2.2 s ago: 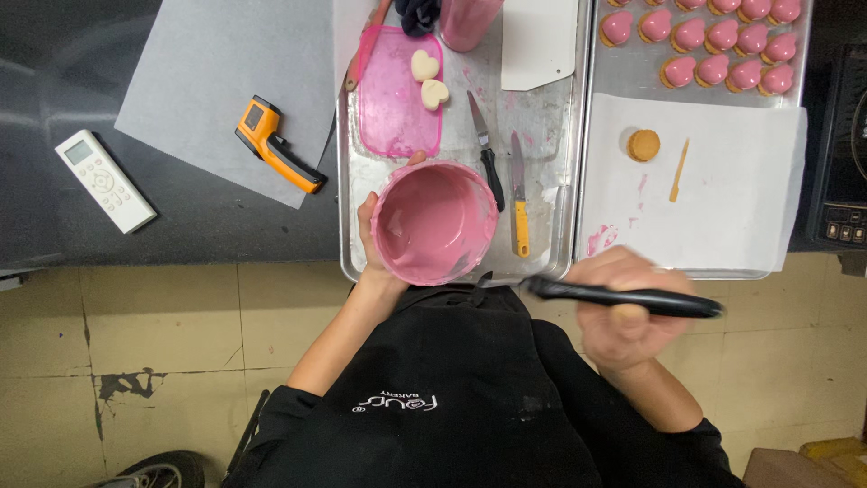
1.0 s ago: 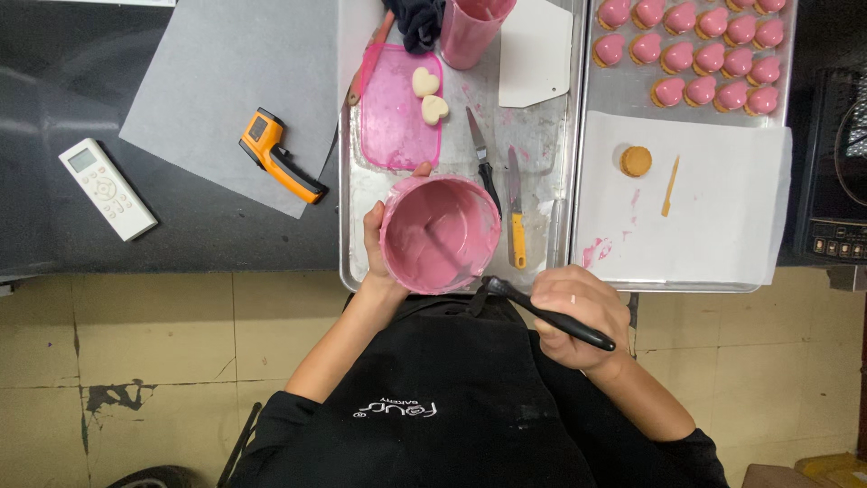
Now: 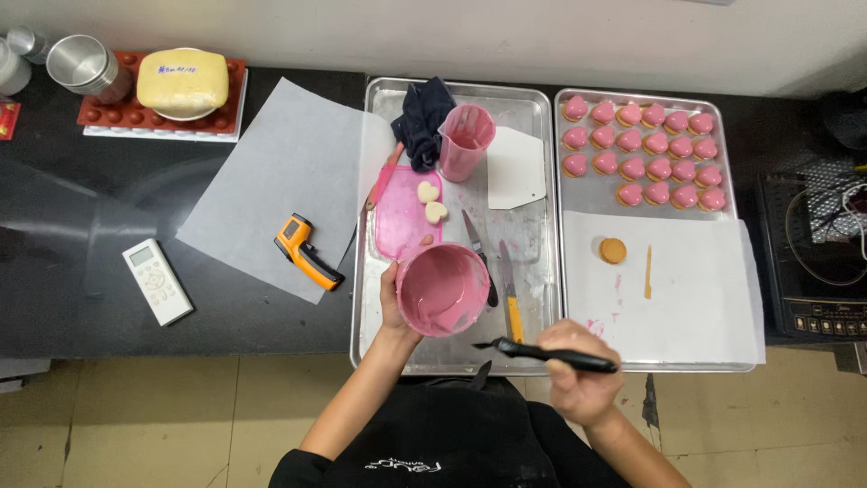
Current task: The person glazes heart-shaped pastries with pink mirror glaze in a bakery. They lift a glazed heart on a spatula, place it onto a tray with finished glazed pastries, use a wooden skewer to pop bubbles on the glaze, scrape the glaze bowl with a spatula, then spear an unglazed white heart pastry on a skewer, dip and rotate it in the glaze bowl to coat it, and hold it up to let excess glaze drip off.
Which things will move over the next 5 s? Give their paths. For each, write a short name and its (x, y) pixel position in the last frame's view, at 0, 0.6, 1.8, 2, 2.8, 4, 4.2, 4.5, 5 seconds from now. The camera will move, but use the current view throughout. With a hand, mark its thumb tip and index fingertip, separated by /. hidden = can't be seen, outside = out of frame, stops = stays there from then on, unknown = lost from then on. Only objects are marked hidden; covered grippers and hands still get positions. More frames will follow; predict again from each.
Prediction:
round bowl of pink glaze: (442, 289) (455, 230) (457, 248) (455, 251) (455, 273) (454, 279) stops
black-handled offset spatula: (522, 351) (562, 329) (526, 350) (559, 330) (508, 324) (517, 327) (493, 340) (519, 362) (492, 341)
left hand: (392, 262)/(432, 240) (397, 206)/(446, 183) (402, 221)/(442, 197) (400, 224)/(447, 206) (402, 245)/(448, 232) (399, 251)/(440, 229) stops
right hand: (546, 359)/(548, 343) (586, 346)/(586, 326) (543, 367)/(555, 352) (576, 348)/(578, 332) (530, 336)/(530, 326) (542, 347)/(540, 336) (512, 357)/(520, 342) (556, 384)/(551, 367) (515, 359)/(524, 341)

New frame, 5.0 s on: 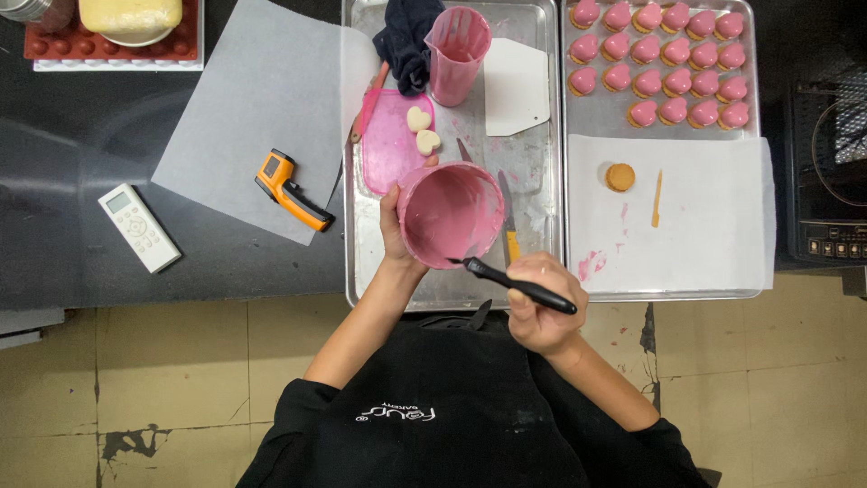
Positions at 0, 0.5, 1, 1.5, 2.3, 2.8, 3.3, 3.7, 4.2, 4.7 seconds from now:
black-handled offset spatula: (490, 272) (527, 253) (495, 285) (557, 251) (554, 267) (491, 297) (493, 270) (530, 287) (487, 297) (501, 265)
right hand: (514, 290)/(524, 271) (553, 273)/(551, 266) (521, 301)/(529, 282) (623, 256)/(612, 247) (596, 290)/(590, 275) (521, 317)/(527, 298) (519, 292)/(529, 273) (568, 312)/(558, 301) (513, 322)/(517, 305) (525, 286)/(532, 273)

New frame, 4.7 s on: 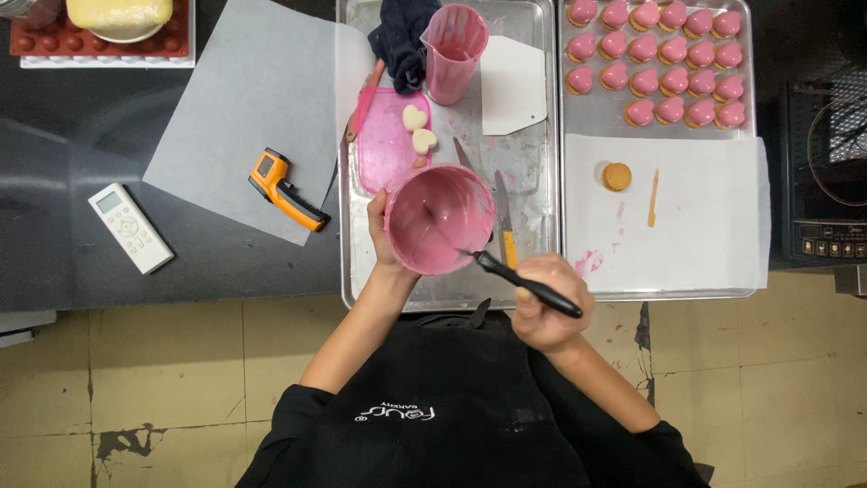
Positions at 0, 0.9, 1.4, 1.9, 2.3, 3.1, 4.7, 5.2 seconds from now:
round bowl of pink glaze: (439, 220) (420, 190) (414, 186) (400, 190) (395, 186) (432, 222) (430, 192) (387, 219)
black-handled offset spatula: (499, 268) (498, 298) (529, 209) (542, 229) (490, 268) (519, 191) stops
left hand: (379, 190)/(424, 161) (366, 181)/(402, 160) (364, 183)/(391, 161) (358, 192)/(383, 171) (353, 189)/(377, 169) (402, 206)/(430, 194) outside unknown
right hand: (523, 289)/(530, 276) (513, 342)/(521, 326) (585, 228)/(588, 228) (591, 253)/(585, 246) (529, 306)/(524, 290) (486, 261)/(501, 202) (398, 247)/(423, 190) (373, 271)/(401, 198)

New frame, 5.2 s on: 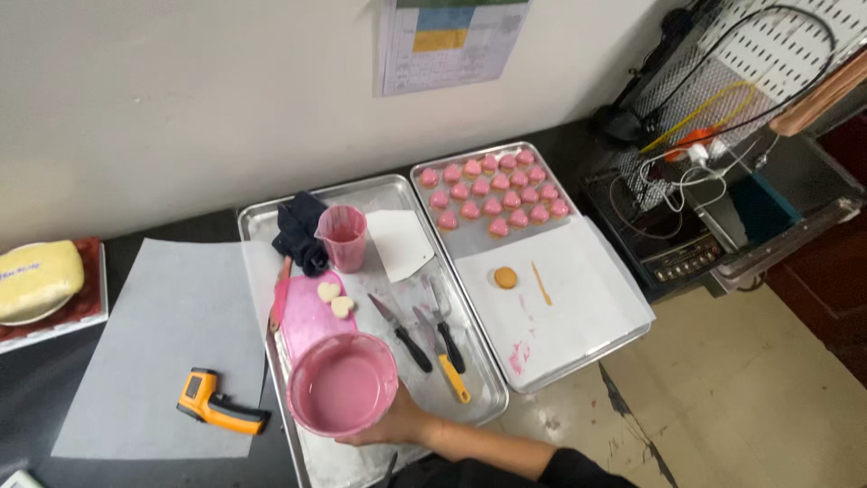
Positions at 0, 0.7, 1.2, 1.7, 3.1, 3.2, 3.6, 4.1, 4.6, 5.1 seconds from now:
round bowl of pink glaze: (343, 385) (398, 342) (400, 353) (399, 328) (354, 336) (375, 351) (381, 324) (387, 354) (353, 342) (380, 347)
right hand: (344, 437)/(349, 362) (380, 396)/(384, 362) (383, 402)/(387, 362) (375, 366)/(380, 312) (348, 376)/(348, 304) (347, 373)/(348, 301) (371, 368)/(372, 309) (384, 386)/(369, 329) (367, 373)/(354, 327) (353, 368)/(350, 336)

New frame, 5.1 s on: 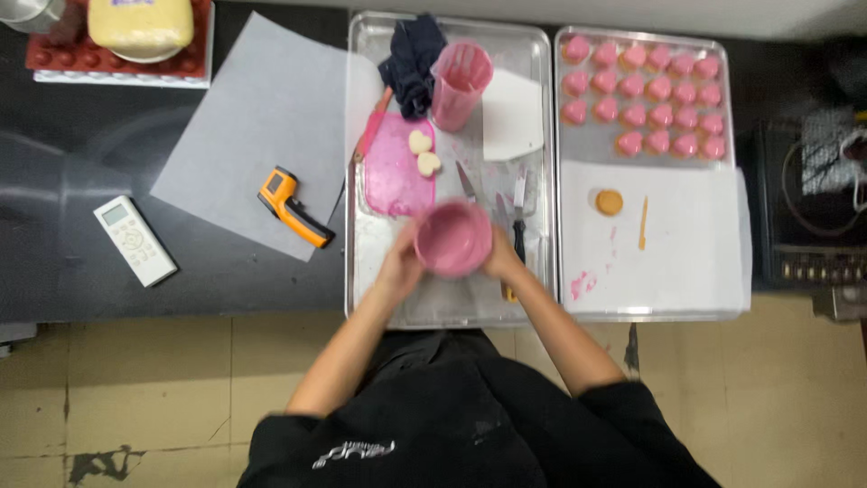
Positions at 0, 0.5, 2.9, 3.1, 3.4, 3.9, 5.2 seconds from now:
round bowl of pink glaze: (452, 239) (433, 248) (437, 256) stops
left hand: (394, 211)/(415, 198) (402, 217)/(415, 216) unknown
right hand: (419, 247)/(425, 214) (425, 267)/(438, 217) unknown

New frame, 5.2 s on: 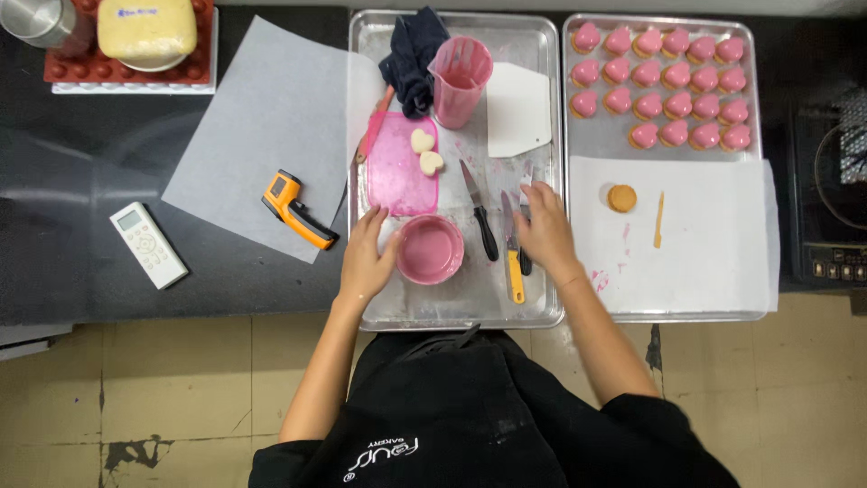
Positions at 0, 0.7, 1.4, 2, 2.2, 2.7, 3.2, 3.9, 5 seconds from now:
round bowl of pink glaze: (428, 249) (428, 249) (428, 249) (428, 249) (428, 249) (428, 249) (428, 249) (430, 245) (429, 203)
wooden skewer: (658, 220) (678, 217) (583, 202) (487, 181) (477, 181) (484, 186) (476, 192) (493, 192) (606, 174)
white heart-shaped pastry: (421, 141) (421, 141) (429, 146) (428, 151) (431, 155) (435, 156) (431, 164) (478, 173) (572, 156)
left hand: (399, 232)/(384, 207) (407, 195)/(401, 184) (439, 146)/(443, 119) (421, 159)/(426, 134) (424, 168)/(421, 135) (432, 173)/(425, 136) (430, 184)/(420, 142) (430, 272)/(406, 227) (384, 166)/(424, 146)
right hand: (513, 213)/(521, 184) (672, 218)/(678, 223) (590, 214)/(588, 210) (506, 196)/(508, 193) (500, 198)/(502, 195) (505, 205)/(509, 201) (498, 212)/(501, 203) (512, 182)/(503, 184) (631, 172)/(622, 172)

